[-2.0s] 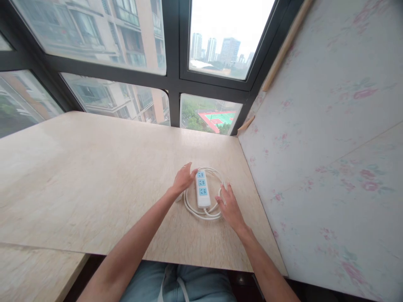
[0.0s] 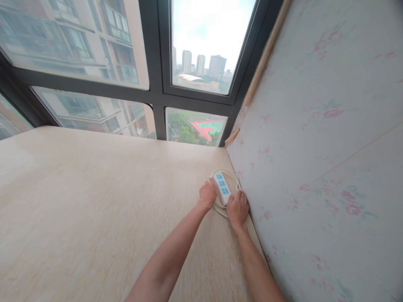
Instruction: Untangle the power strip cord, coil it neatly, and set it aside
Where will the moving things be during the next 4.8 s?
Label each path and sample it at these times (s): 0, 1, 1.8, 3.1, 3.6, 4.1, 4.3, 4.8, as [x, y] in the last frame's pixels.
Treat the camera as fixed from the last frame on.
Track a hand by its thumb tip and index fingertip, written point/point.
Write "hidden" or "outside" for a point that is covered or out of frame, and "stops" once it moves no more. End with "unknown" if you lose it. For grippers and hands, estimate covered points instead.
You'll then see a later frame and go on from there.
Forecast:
left hand: [210, 186]/[210, 178] [211, 194]/[208, 186] [150, 221]/[156, 217] [107, 224]/[112, 218] [111, 223]/[116, 218] [105, 225]/[112, 220] [108, 224]/[115, 221] [125, 220]/[128, 219]
right hand: [233, 194]/[238, 190] [215, 214]/[218, 200] [174, 225]/[174, 230] [175, 228]/[175, 231] [135, 258]/[141, 250] [141, 244]/[136, 224] [137, 249]/[129, 238] [120, 284]/[119, 278]

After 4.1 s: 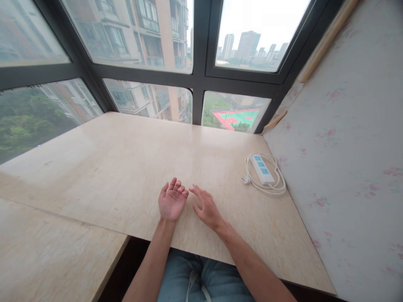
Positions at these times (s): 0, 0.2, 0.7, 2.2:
left hand: [170, 183]/[175, 180] [172, 183]/[176, 181] [182, 183]/[183, 183] [201, 195]/[201, 193]
right hand: [194, 203]/[191, 187] [191, 206]/[185, 197] [184, 226]/[181, 223] [162, 250]/[164, 248]

